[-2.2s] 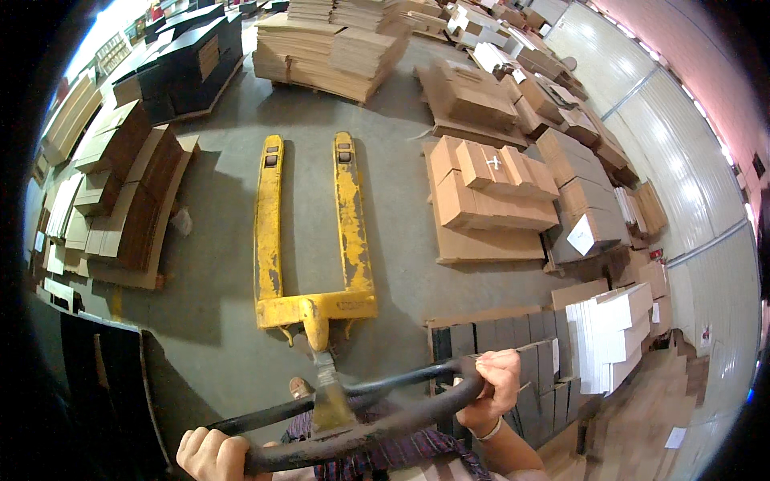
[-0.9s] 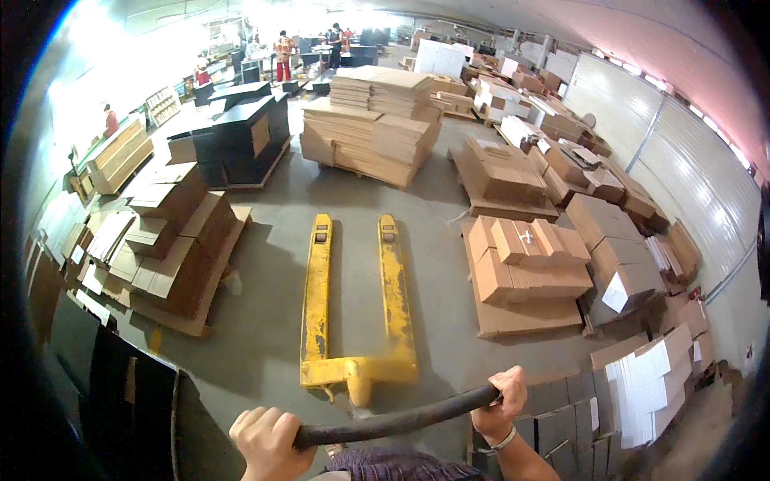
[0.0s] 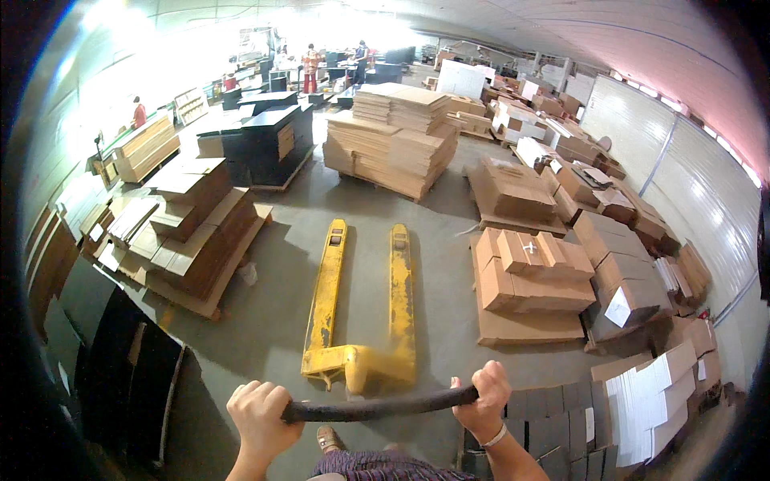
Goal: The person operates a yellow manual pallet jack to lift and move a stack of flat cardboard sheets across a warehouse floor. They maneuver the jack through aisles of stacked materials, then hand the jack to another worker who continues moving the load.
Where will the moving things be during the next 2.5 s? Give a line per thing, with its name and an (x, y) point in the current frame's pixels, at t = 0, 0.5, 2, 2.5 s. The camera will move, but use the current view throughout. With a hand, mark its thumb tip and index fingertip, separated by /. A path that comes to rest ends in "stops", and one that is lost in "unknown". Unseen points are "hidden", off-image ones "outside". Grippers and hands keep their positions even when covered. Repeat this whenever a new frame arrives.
yellow manual pallet jack: (357, 363) (355, 398) (321, 458) (327, 461)
left hand: (299, 408)/(282, 408) (302, 469)/(288, 469) outside outside
right hand: (456, 380)/(476, 392) (465, 438)/(481, 443) outside outside

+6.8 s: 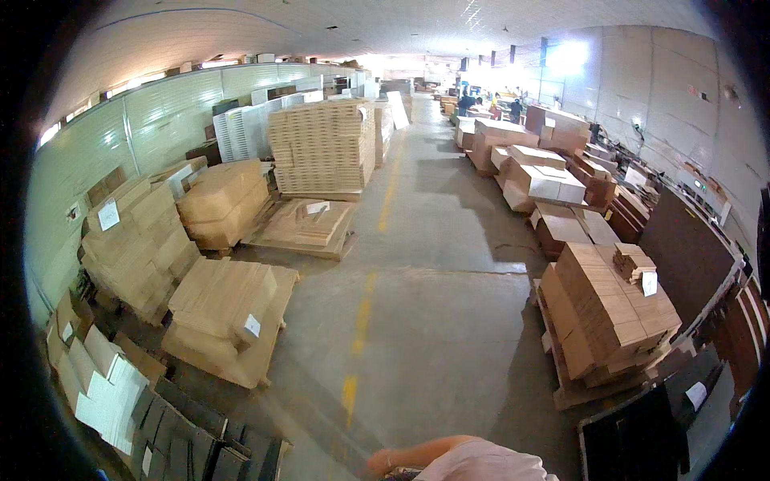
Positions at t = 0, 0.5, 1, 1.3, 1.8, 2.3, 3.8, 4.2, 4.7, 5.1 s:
right hand: (375, 475)/(368, 470) (424, 421)/(425, 420) (411, 431)/(416, 425) (377, 432)/(388, 426) outside outside unknown

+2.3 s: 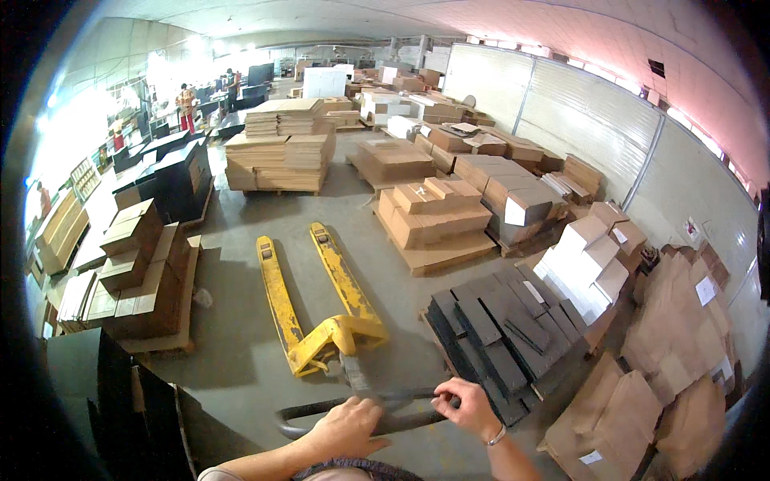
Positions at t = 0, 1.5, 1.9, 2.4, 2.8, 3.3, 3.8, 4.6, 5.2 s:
yellow manual pallet jack: (340, 334) (356, 226) (341, 207) (305, 192) (295, 180) (294, 159) (282, 152) (251, 147) (244, 136)
left hand: (389, 443)/(377, 414) (316, 258)/(311, 254) (290, 236)/(284, 230) (263, 194)/(257, 188) (266, 170)/(261, 167) (269, 153)/(264, 151) (256, 143)/(252, 142) (232, 132)/(229, 131) (227, 126)/(225, 124)
right hand: (434, 402)/(439, 393) (385, 210)/(394, 208) (358, 195)/(369, 194) (329, 180)/(337, 178) (323, 159)/(328, 158) (315, 139)/(318, 139) (291, 131)/(294, 129) (264, 123)/(267, 121) (258, 118)/(258, 117)

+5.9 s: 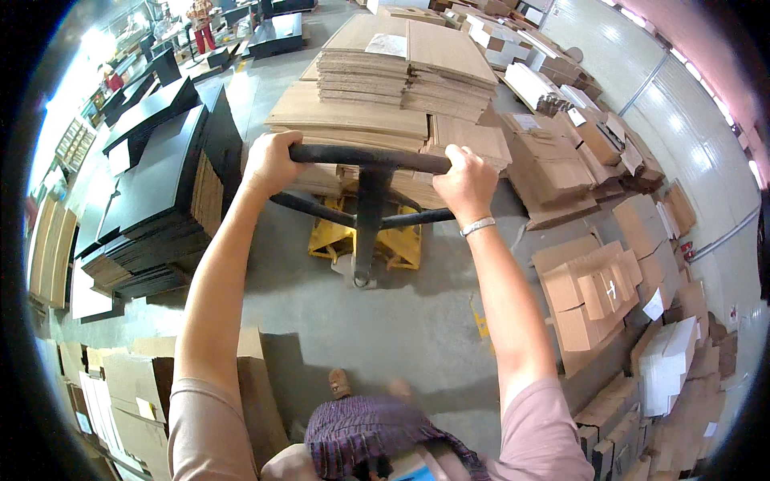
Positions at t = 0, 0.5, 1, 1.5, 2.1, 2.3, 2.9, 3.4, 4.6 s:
yellow manual pallet jack: (365, 238) (337, 210) (331, 204) (341, 214) (365, 211) (359, 213) (356, 213) (354, 208) (338, 205)
left hand: (307, 162)/(295, 149) (295, 161)/(286, 150) (279, 231)/(260, 233) (279, 368)/(277, 360) (305, 415)/(301, 407) (304, 419)/(306, 405) (316, 415)/(313, 407) (315, 416)/(307, 404) (309, 408)/(307, 403)
right hand: (450, 168)/(452, 165) (431, 175)/(432, 169) (410, 252)/(414, 265) (384, 385)/(390, 384) (378, 420)/(380, 419) (375, 418)/(376, 415) (371, 417)/(374, 408) (368, 416)/(370, 414) (361, 405)/(364, 396)

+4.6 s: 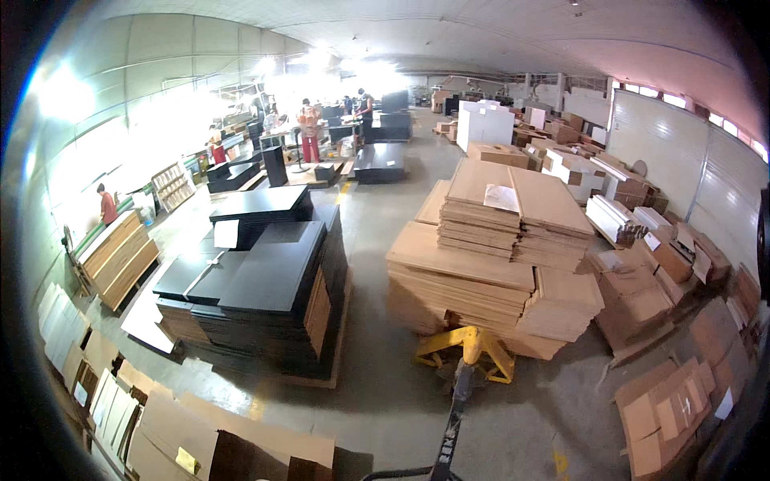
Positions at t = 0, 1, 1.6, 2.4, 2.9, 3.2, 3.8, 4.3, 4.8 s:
yellow manual pallet jack: (468, 354) (474, 357) (483, 358) (467, 361) (456, 364) (469, 361) (463, 362) (466, 363) (470, 363)

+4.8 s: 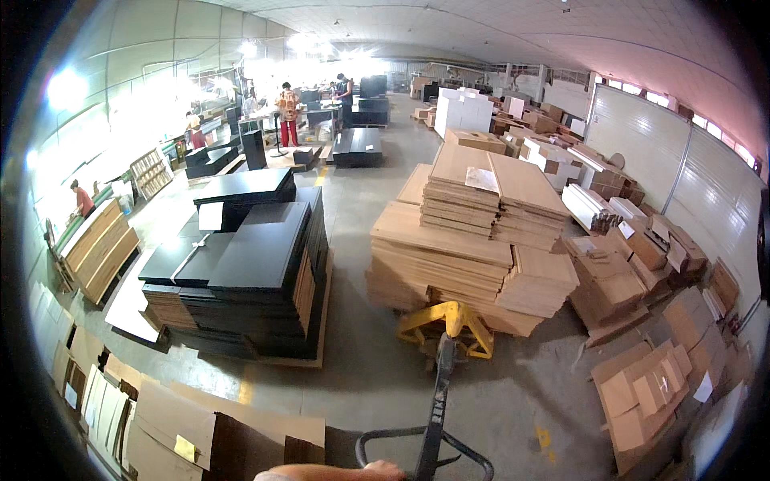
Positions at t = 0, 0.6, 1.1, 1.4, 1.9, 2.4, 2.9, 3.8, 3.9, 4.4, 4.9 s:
left hand: outside outside outside (401, 477)/(398, 470) (411, 456)/(407, 445) (406, 464)/(406, 456) outside/(393, 477) (396, 476)/(397, 468) outside (398, 477)/(394, 468) (400, 467)/(403, 459)
right hand: outside outside outside outside/(458, 479) (480, 465)/(473, 457) (465, 470)/(466, 466) outside outside/(459, 480) outside outside (465, 477)/(465, 474)

